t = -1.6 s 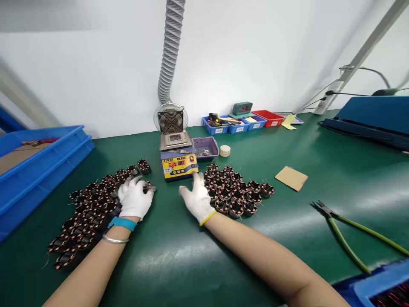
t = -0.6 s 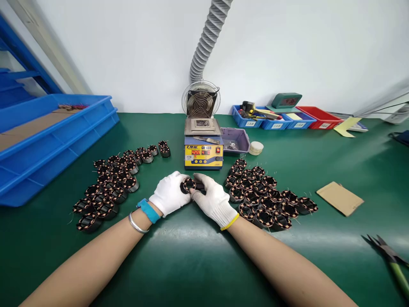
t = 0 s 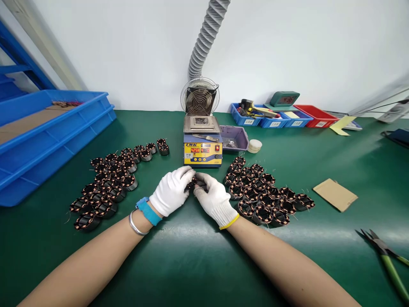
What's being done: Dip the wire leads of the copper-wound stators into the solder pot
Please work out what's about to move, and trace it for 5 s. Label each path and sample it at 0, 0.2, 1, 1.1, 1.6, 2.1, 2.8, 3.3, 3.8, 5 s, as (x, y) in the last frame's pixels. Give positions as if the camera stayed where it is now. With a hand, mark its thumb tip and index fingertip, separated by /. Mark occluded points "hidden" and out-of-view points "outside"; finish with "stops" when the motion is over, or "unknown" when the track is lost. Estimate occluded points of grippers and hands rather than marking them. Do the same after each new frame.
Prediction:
copper-wound black stator: (193, 183) (194, 182) (187, 183) (188, 182) (181, 176) (193, 181) (196, 176) stops
left hand: (185, 185)/(194, 172) (186, 184)/(195, 174) (185, 189)/(192, 175) (185, 189)/(191, 175) (185, 186)/(188, 171) (196, 188)/(196, 171) (191, 175)/(183, 181) (200, 189)/(199, 178) (183, 168)/(176, 170) (192, 187)/(183, 187)
right hand: (196, 187)/(192, 174) (198, 185)/(193, 173) (198, 188)/(196, 173) (197, 187)/(193, 176) (203, 177)/(198, 176) (194, 183)/(196, 170) (195, 178)/(199, 168) (201, 170)/(200, 165) (198, 175)/(200, 165) (196, 177)/(200, 167)

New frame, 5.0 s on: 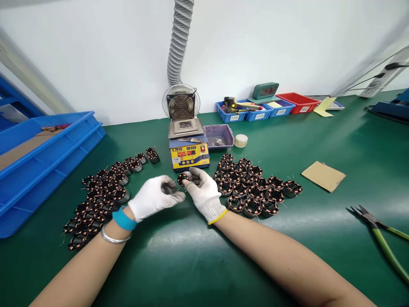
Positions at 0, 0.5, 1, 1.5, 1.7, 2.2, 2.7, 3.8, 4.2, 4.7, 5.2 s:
copper-wound black stator: (185, 179) (188, 177) (189, 104) (189, 108) (188, 108) (187, 105) (166, 147) (189, 115) (188, 115) (187, 114) (207, 186)
left hand: (180, 191)/(172, 192) (165, 174)/(167, 171) (188, 190)/(183, 175) (189, 190)/(183, 175) (189, 190)/(183, 175) (189, 190)/(183, 175) (176, 173)/(163, 159) (186, 180)/(172, 163) (185, 180)/(173, 164) (184, 180)/(174, 165) (178, 174)/(168, 162)
right hand: (184, 180)/(188, 169) (187, 176)/(191, 165) (189, 112)/(190, 101) (190, 118)/(189, 111) (190, 119)/(189, 112) (185, 112)/(186, 105) (162, 145)/(170, 133) (187, 119)/(187, 112) (187, 119)/(187, 111) (185, 118)/(185, 110) (209, 182)/(204, 182)

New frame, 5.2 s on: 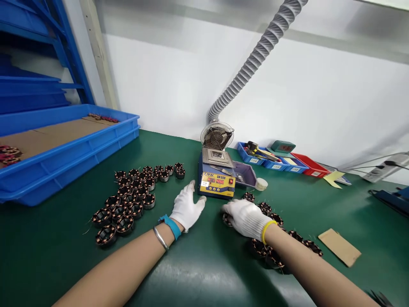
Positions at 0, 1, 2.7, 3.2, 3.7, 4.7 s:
copper-wound black stator: (180, 171) (178, 182) hidden hidden hidden (216, 212)
left hand: (202, 196)/(193, 181) (180, 185)/(180, 175) unknown
right hand: (231, 214)/(225, 213) (204, 210)/(214, 195) unknown

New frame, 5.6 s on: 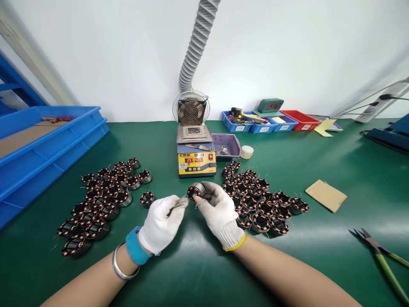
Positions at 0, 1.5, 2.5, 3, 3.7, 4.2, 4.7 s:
copper-wound black stator: (194, 193) (196, 112) (185, 173) (198, 120) (194, 124) (194, 124) (199, 175)
left hand: (183, 199)/(179, 212) (198, 201)/(199, 194) (189, 199)/(183, 176) (196, 207)/(191, 182) (197, 207)/(192, 182) (197, 207)/(193, 183) (195, 200)/(188, 182)
right hand: (195, 195)/(197, 185) (195, 121)/(196, 115) (183, 172)/(185, 168) (192, 123)/(195, 121) (191, 127)/(194, 127) (190, 125)/(194, 126) (199, 172)/(195, 172)

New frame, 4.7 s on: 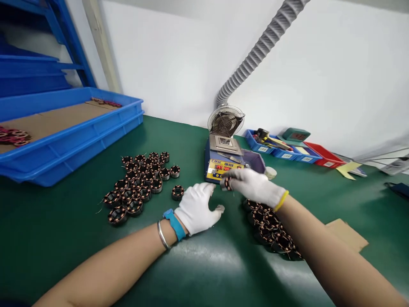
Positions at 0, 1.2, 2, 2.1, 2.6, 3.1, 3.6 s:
copper-wound black stator: (228, 183) (235, 198) stops
copper-wound black stator: (178, 193) (211, 194) (218, 193) (218, 194) (237, 151) (234, 128) (235, 125)
left hand: (220, 205)/(214, 187) (204, 199)/(206, 199) (212, 192)/(202, 198) (214, 193)/(204, 201) (214, 199)/(211, 199) stops
right hand: (228, 180)/(222, 180) (210, 196)/(212, 186) (214, 196)/(216, 188) (215, 195)/(216, 188) (234, 152)/(238, 148) (229, 138)/(230, 131) (231, 131)/(233, 128)

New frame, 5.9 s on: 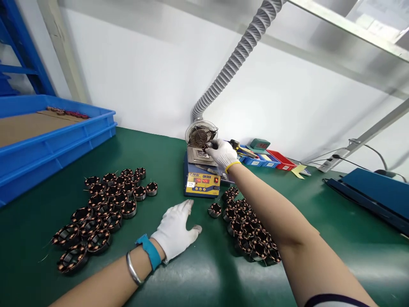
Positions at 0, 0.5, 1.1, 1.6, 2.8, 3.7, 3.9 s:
copper-wound black stator: (210, 147) (204, 149) (204, 149) hidden (212, 206) (212, 206) hidden
copper-wound black stator: (151, 188) (151, 188) (151, 188) (151, 188) (174, 215) (187, 213) (193, 208)
left hand: (197, 224)/(192, 200) (196, 224)/(192, 201) (196, 224)/(193, 202) (191, 215)/(188, 194) (181, 222)/(177, 214) (182, 217)/(186, 212) (180, 208)/(178, 214)

